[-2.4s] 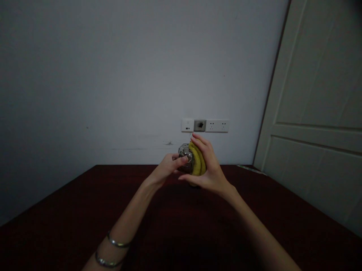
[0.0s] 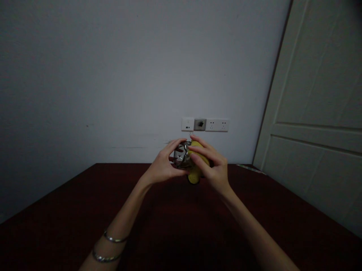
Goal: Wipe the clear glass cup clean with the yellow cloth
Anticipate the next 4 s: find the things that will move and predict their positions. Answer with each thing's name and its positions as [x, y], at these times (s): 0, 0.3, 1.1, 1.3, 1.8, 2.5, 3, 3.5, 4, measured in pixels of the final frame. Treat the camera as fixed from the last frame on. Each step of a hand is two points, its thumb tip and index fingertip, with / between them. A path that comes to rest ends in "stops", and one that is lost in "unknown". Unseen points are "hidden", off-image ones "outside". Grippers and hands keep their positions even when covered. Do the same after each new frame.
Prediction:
yellow cloth: [195, 164] [198, 165] [196, 159] [198, 163] [198, 163] [195, 162] [191, 151] [193, 155] [200, 158]
left hand: [190, 171]/[188, 141] [190, 172]/[191, 142] [193, 175]/[190, 146] [193, 175]/[189, 147] [195, 172]/[191, 150] [191, 164]/[189, 148] [190, 164]/[187, 145] [189, 164]/[186, 145] [192, 161]/[191, 152]
right hand: [192, 156]/[188, 148] [193, 153]/[189, 145] [189, 161]/[183, 154] [193, 154]/[189, 147] [193, 154]/[188, 147] [193, 155]/[190, 148] [186, 159]/[179, 154] [187, 158]/[180, 154] [188, 166]/[190, 138]

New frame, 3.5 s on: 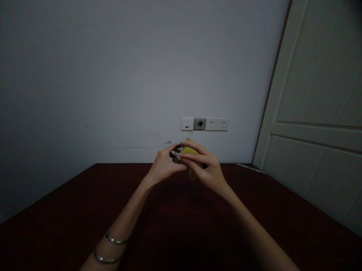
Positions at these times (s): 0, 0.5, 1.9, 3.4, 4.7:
clear glass cup: [178, 155] [184, 156] [184, 160] [178, 158] [184, 154]
left hand: [189, 166]/[185, 146] [191, 163]/[190, 153] [191, 177]/[188, 147] [191, 172]/[190, 151] [196, 167]/[191, 151]
right hand: [186, 159]/[179, 156] [186, 168]/[189, 139] [192, 158]/[183, 148] [185, 162]/[177, 157] [193, 154]/[186, 150]

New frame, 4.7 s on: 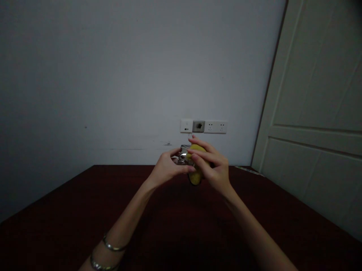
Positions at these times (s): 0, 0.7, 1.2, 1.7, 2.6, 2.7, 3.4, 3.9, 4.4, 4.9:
left hand: [196, 169]/[191, 153] [196, 174]/[192, 154] [191, 163]/[190, 162] [189, 179]/[186, 151] [193, 175]/[184, 147] [192, 174]/[183, 146] [191, 178]/[186, 146] [192, 172]/[183, 149] [192, 170]/[183, 148] [194, 170]/[187, 152]
right hand: [194, 156]/[186, 152] [190, 158]/[182, 155] [184, 182]/[186, 143] [185, 168]/[192, 136] [197, 151]/[190, 144] [194, 155]/[187, 149] [191, 156]/[184, 147] [192, 154]/[186, 147] [193, 154]/[186, 147] [198, 150]/[191, 143]

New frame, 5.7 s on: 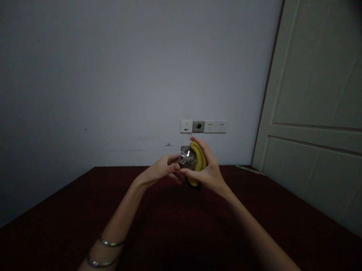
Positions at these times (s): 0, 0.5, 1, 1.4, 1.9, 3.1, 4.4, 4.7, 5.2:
left hand: [184, 168]/[191, 161] [191, 180]/[186, 149] [191, 177]/[186, 144] [189, 174]/[190, 145] [190, 178]/[188, 146] [195, 169]/[191, 152] [195, 171]/[190, 151] stops
right hand: [180, 169]/[192, 138] [186, 160]/[188, 139] [198, 148]/[191, 143] [190, 157]/[184, 149] [192, 157]/[187, 150] [196, 149]/[191, 143] [195, 149]/[188, 142] [196, 147]/[190, 140] [190, 158]/[183, 152]

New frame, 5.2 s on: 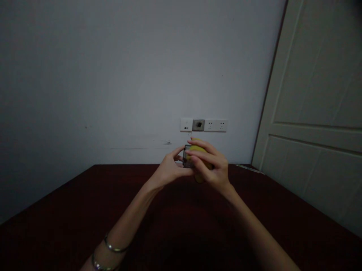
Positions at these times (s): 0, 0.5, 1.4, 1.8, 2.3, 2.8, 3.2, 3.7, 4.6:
clear glass cup: [188, 157] [190, 159] [168, 150] [169, 151] [183, 171] [181, 164] [180, 162] [179, 161] [169, 155]
yellow cloth: [199, 160] [200, 163] [177, 157] [186, 156] [185, 160] [199, 160] [201, 161] [201, 162] [202, 168]
left hand: [197, 172]/[192, 148] [201, 168]/[195, 150] [160, 138]/[176, 146] [162, 139]/[180, 144] [180, 151]/[190, 173] [174, 148]/[189, 161] [171, 148]/[188, 155] [170, 149]/[185, 161] [159, 145]/[176, 149]
right hand: [193, 157]/[187, 151] [195, 147]/[191, 142] [187, 171]/[172, 149] [198, 166]/[178, 150] [197, 170]/[179, 157] [200, 162]/[186, 146] [199, 160]/[188, 144] [201, 159]/[191, 147] [202, 165]/[189, 157]

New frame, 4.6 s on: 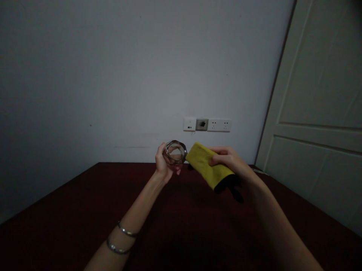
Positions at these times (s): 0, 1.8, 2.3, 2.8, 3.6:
clear glass cup: [175, 153] [184, 158] hidden hidden [184, 158]
yellow cloth: [210, 166] [196, 169] [174, 165] [187, 165] [216, 159]
left hand: [165, 143]/[182, 147] [182, 152]/[188, 154] unknown
right hand: [210, 163]/[197, 156] [206, 172]/[187, 163] [183, 174]/[172, 161] [195, 169]/[182, 160] [215, 155]/[205, 144]

